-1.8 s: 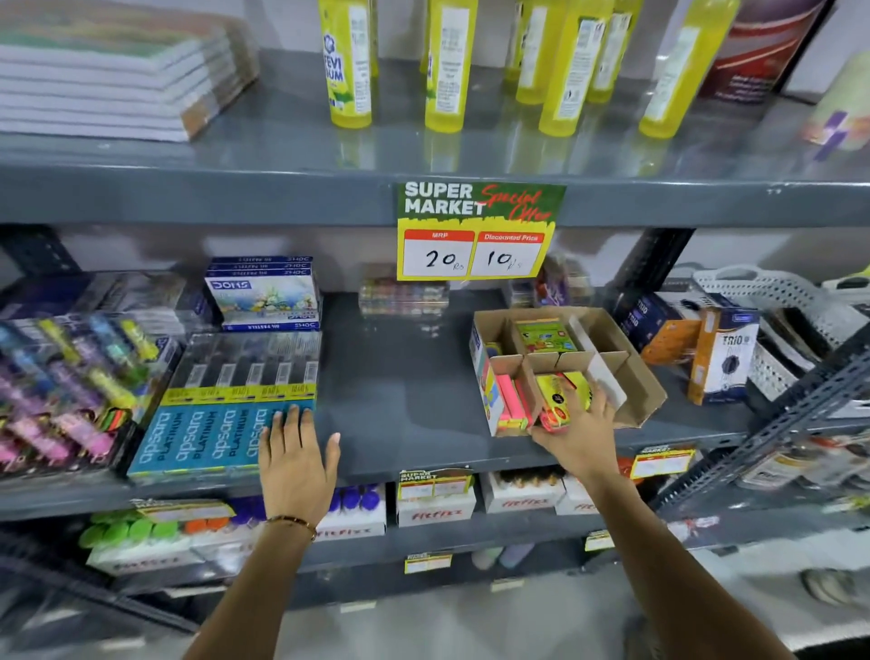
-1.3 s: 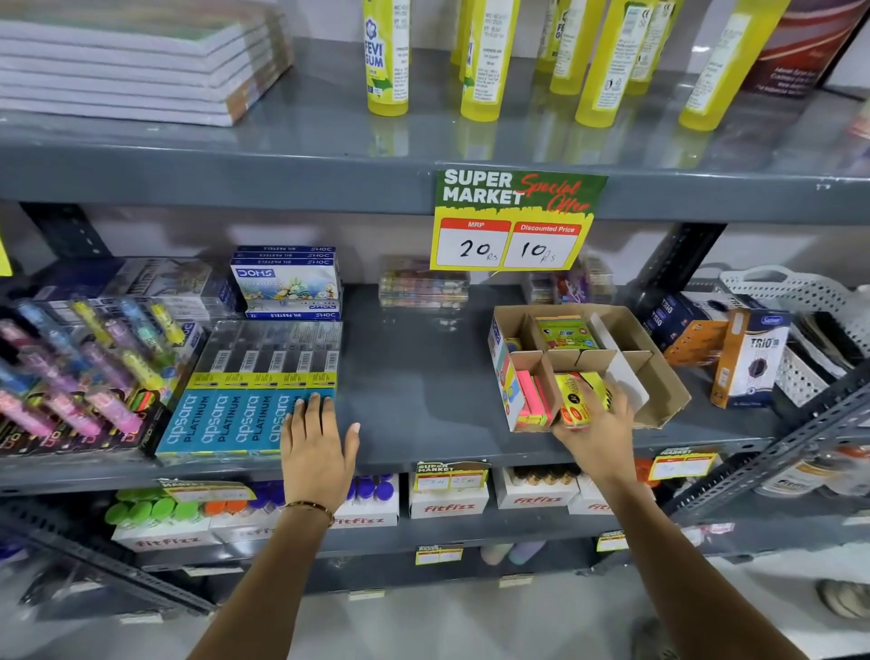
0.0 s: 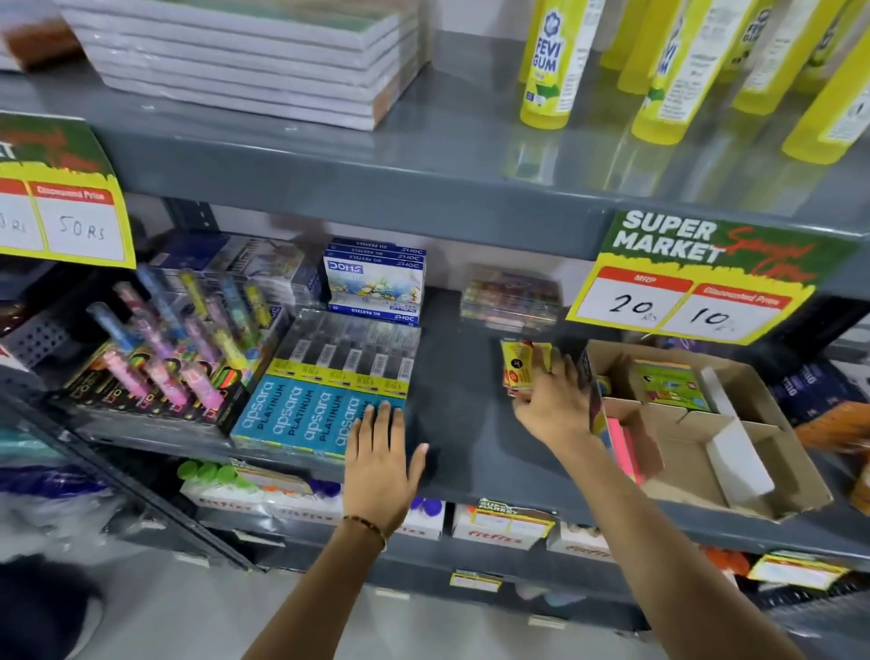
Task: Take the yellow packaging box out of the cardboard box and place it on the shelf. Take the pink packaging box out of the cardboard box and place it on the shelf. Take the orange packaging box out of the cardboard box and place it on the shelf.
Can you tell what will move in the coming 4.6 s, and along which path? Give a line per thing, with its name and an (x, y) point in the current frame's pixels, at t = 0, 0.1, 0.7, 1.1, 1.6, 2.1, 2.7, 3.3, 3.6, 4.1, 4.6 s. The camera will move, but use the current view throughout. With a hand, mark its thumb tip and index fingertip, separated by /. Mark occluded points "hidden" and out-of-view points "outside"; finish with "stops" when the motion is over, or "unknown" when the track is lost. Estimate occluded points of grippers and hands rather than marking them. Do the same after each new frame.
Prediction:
yellow packaging box: (525, 363) (525, 365) (448, 441) (444, 446) stops
orange packaging box: hidden hidden (533, 370) (533, 370) (527, 368) (528, 466) (529, 475) stops
pink packaging box: hidden hidden hidden hidden hidden (533, 370) (530, 368) (456, 383) stops
orange packaging box: hidden hidden hidden hidden hidden hidden hidden (534, 368) (534, 368) (531, 371) (531, 435)
left hand: (419, 432)/(390, 425) (419, 433)/(390, 427) (437, 478)/(383, 437) stops
right hand: (524, 393)/(540, 347) (548, 395)/(542, 358) (469, 519)/(453, 481) (460, 474)/(455, 458) (551, 401)/(531, 374) (544, 530)/(528, 488) (558, 399)/(534, 373) (490, 432)/(469, 412) (483, 409)/(470, 402) (557, 397)/(542, 379) (561, 499)/(545, 461)

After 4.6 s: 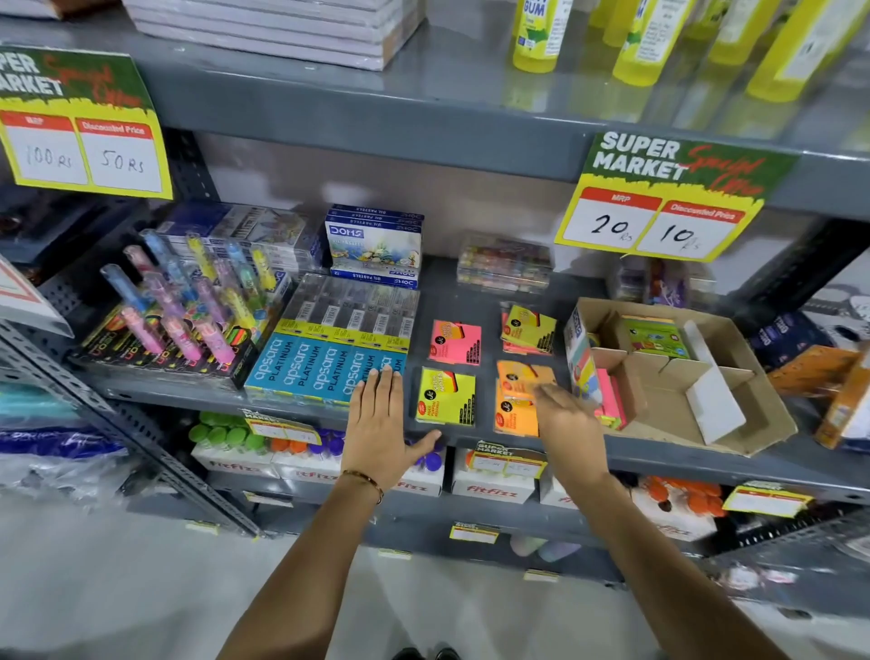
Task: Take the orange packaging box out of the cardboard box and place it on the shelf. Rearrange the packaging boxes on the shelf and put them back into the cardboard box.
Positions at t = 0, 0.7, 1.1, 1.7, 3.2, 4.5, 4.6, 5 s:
orange packaging box: (525, 381) (523, 405) stops
yellow packaging box: (529, 328) (529, 328) (526, 327) (486, 334) (447, 392) stops
pink packaging box: hidden hidden hidden (526, 330) (522, 330) (453, 330) (451, 324) (632, 345)
left hand: (438, 425)/(389, 384) (438, 426)/(390, 384) (439, 423)/(391, 381) (439, 425)/(389, 382) (443, 438)/(397, 383) (443, 440)/(398, 388) (441, 439)/(396, 385) (481, 450)/(447, 382)
right hand: (553, 441)/(538, 406) (536, 455)/(530, 437) (539, 345)/(538, 333) (509, 364)/(497, 352) (542, 345)/(529, 335) (423, 345)/(466, 337) (427, 338)/(466, 334) (610, 366)/(641, 369)

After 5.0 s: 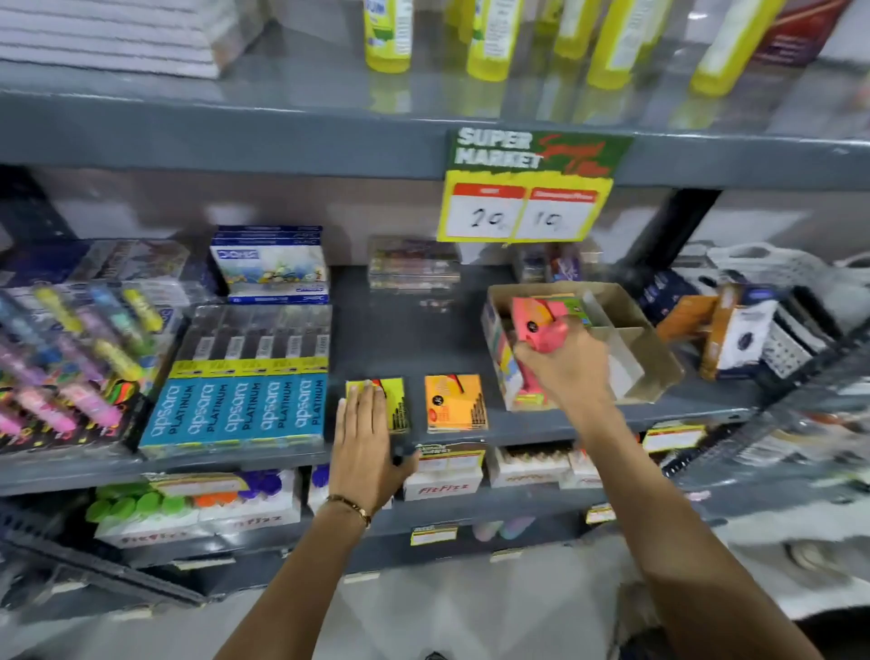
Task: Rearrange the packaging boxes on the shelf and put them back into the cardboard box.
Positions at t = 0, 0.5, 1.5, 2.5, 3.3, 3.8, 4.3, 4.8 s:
orange packaging box: (455, 401) (455, 401) (452, 396) (498, 362) (577, 368) (577, 373) stops
pink packaging box: (540, 324) (574, 370) (585, 378) (585, 378) hidden hidden hidden hidden
left hand: (420, 454)/(375, 393) (426, 453)/(382, 393) (418, 454)/(384, 396) (425, 451)/(384, 399) (428, 444)/(385, 388) (429, 442)/(385, 386) (428, 443)/(385, 385) (311, 481)/(298, 403)
right hand: (524, 348)/(552, 345) (542, 390)/(570, 376) (422, 414)/(469, 392) (478, 395)/(502, 369) (550, 387)/(575, 375) (609, 395)/(587, 366) (602, 386)/(585, 358) (349, 418)/(399, 386)

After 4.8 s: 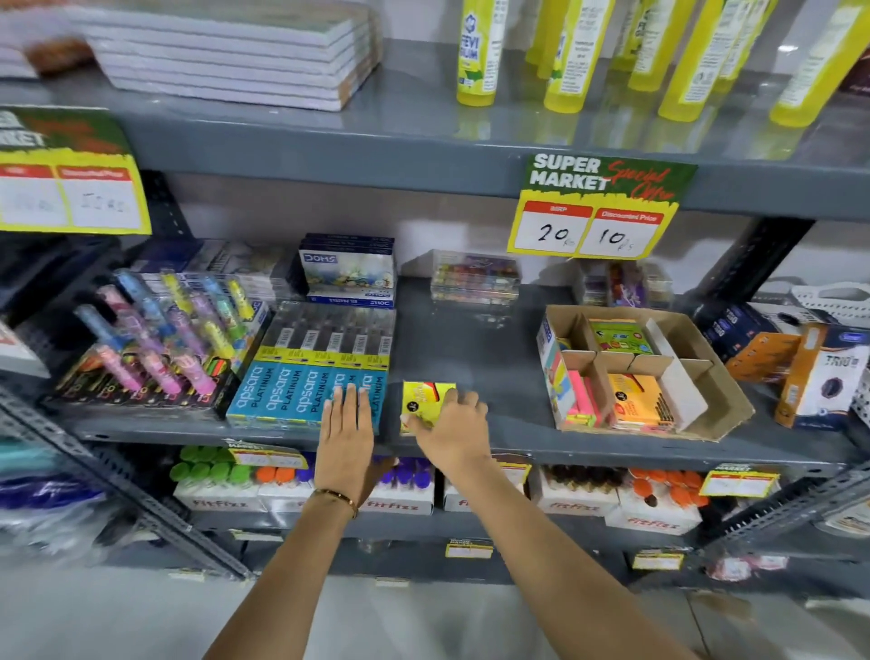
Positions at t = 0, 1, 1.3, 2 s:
yellow packaging box: (427, 406) (651, 384) (638, 388) (637, 394)
left hand: (362, 469)/(359, 395) (497, 416)/(474, 419) (493, 421)/(475, 416) (496, 427)/(478, 414)
right hand: (404, 414)/(452, 391) (622, 405)/(669, 393) (617, 405)/(661, 385) (661, 419)/(662, 388)

